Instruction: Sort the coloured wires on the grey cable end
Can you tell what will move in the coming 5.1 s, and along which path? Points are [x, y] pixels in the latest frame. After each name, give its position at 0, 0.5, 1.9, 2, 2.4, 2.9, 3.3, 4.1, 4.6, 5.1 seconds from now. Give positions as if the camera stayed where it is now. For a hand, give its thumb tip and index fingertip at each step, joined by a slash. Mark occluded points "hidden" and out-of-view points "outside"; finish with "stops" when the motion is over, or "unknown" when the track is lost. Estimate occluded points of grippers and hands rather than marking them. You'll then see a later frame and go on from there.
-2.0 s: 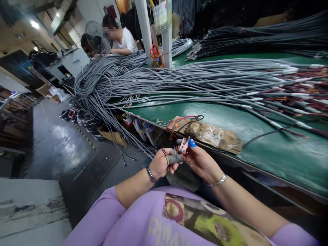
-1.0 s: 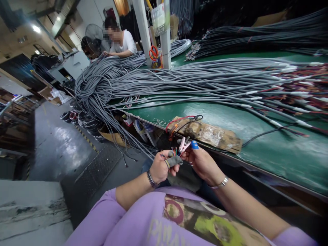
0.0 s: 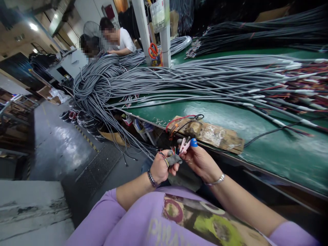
grey cable with coloured wire ends: [173, 156] [172, 156] [174, 158] [173, 158] [173, 158] [173, 158] [173, 162] [174, 165] [173, 163] [171, 158]
left hand: [179, 156]/[177, 162] [180, 157]/[177, 162] [180, 157]/[177, 164] [180, 158]/[177, 165] [181, 158]/[177, 164] [179, 158]/[176, 164] [182, 163]/[176, 168] [185, 168]/[179, 171] [181, 161]/[178, 170] [178, 158]/[176, 164]
right hand: [193, 138]/[182, 143] [191, 138]/[183, 145] [191, 140]/[183, 146] [191, 140]/[184, 146] [190, 141]/[184, 146] [194, 139]/[185, 147] [180, 161]/[182, 162] [180, 164]/[180, 164] [180, 161]/[182, 162] [191, 143]/[185, 149]

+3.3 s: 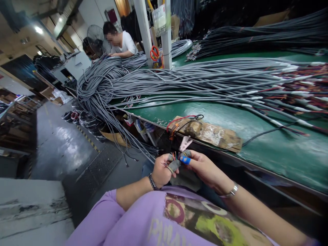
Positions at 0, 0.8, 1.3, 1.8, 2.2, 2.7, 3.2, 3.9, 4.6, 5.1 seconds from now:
grey cable with coloured wire ends: [174, 161] [175, 163] [173, 161] [172, 156] [174, 153] [174, 155] [171, 157] [175, 163] [171, 157] [175, 154]
left hand: [182, 161]/[177, 167] [186, 166]/[179, 170] [181, 160]/[178, 168] [178, 156]/[176, 162] [182, 151]/[179, 160] [182, 155]/[179, 162] [177, 156]/[175, 163] [189, 167]/[181, 170] [177, 155]/[178, 162] [182, 152]/[182, 160]
right hand: [180, 159]/[182, 161] [180, 162]/[181, 163] [180, 159]/[182, 161] [191, 142]/[185, 148] [192, 138]/[184, 149] [192, 136]/[183, 144] [185, 159]/[183, 160] [180, 158]/[182, 162] [192, 144]/[184, 154] [191, 141]/[181, 149]

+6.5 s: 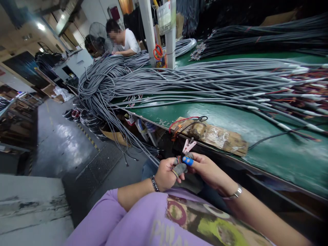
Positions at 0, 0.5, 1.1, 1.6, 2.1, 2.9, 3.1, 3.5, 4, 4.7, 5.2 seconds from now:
grey cable with coloured wire ends: [177, 163] [177, 164] [177, 164] [175, 162] [178, 164] [177, 164] [174, 160] [177, 163] [171, 158] [172, 155] [175, 154]
left hand: [188, 165]/[184, 171] [188, 165]/[183, 171] [188, 166]/[183, 171] [184, 161]/[180, 169] [190, 167]/[185, 173] [186, 164]/[181, 172] [181, 159]/[179, 168] [186, 164]/[182, 172] [178, 156]/[177, 163] [178, 154]/[177, 160] [182, 154]/[180, 160]
right hand: [183, 159]/[187, 166] [183, 161]/[188, 166] [183, 160]/[187, 165] [184, 164]/[185, 166] [185, 158]/[186, 161] [183, 162]/[186, 164] [184, 162]/[188, 165] [186, 163]/[188, 165] [185, 164]/[186, 166] [195, 143]/[185, 149] [191, 139]/[187, 145]

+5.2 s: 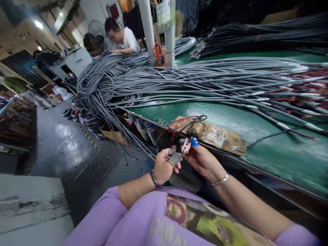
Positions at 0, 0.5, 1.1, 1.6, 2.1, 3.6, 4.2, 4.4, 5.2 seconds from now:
grey cable with coloured wire ends: [174, 154] [173, 156] [175, 155] [176, 155] [175, 157] [183, 183] [179, 174] [181, 174] [182, 178]
left hand: [182, 154]/[179, 160] [180, 156]/[177, 162] [183, 155]/[180, 162] [184, 155]/[182, 161] [183, 157]/[180, 164] [198, 190]/[191, 185] [187, 173]/[183, 178] [189, 176]/[182, 179] [190, 181]/[185, 181]
right hand: [191, 139]/[186, 145] [197, 137]/[187, 146] [190, 142]/[186, 150] [193, 138]/[183, 145] [198, 139]/[185, 146] [189, 181]/[191, 180] [189, 175]/[192, 178] [189, 174]/[190, 176] [185, 174]/[186, 177]

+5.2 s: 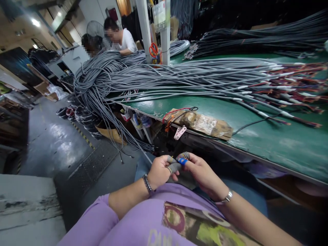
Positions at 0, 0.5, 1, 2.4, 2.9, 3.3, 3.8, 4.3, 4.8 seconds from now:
grey cable with coloured wire ends: [174, 163] [170, 159] [171, 160] [172, 159] [172, 157] [170, 149] [172, 146] stops
left hand: [182, 166]/[177, 167] [175, 158]/[172, 165] [175, 160]/[173, 166] [179, 159]/[174, 165] [176, 154]/[172, 163] [175, 148]/[171, 155] [179, 144]/[174, 151] [178, 145]/[172, 153] [178, 142]/[174, 150]
right hand: [177, 159]/[178, 162] [186, 149]/[187, 154] [177, 156]/[174, 158] [176, 152]/[177, 149] [188, 144]/[184, 147] [187, 129]/[178, 138] [183, 125]/[177, 135] [187, 125]/[177, 136] [184, 126]/[177, 136]

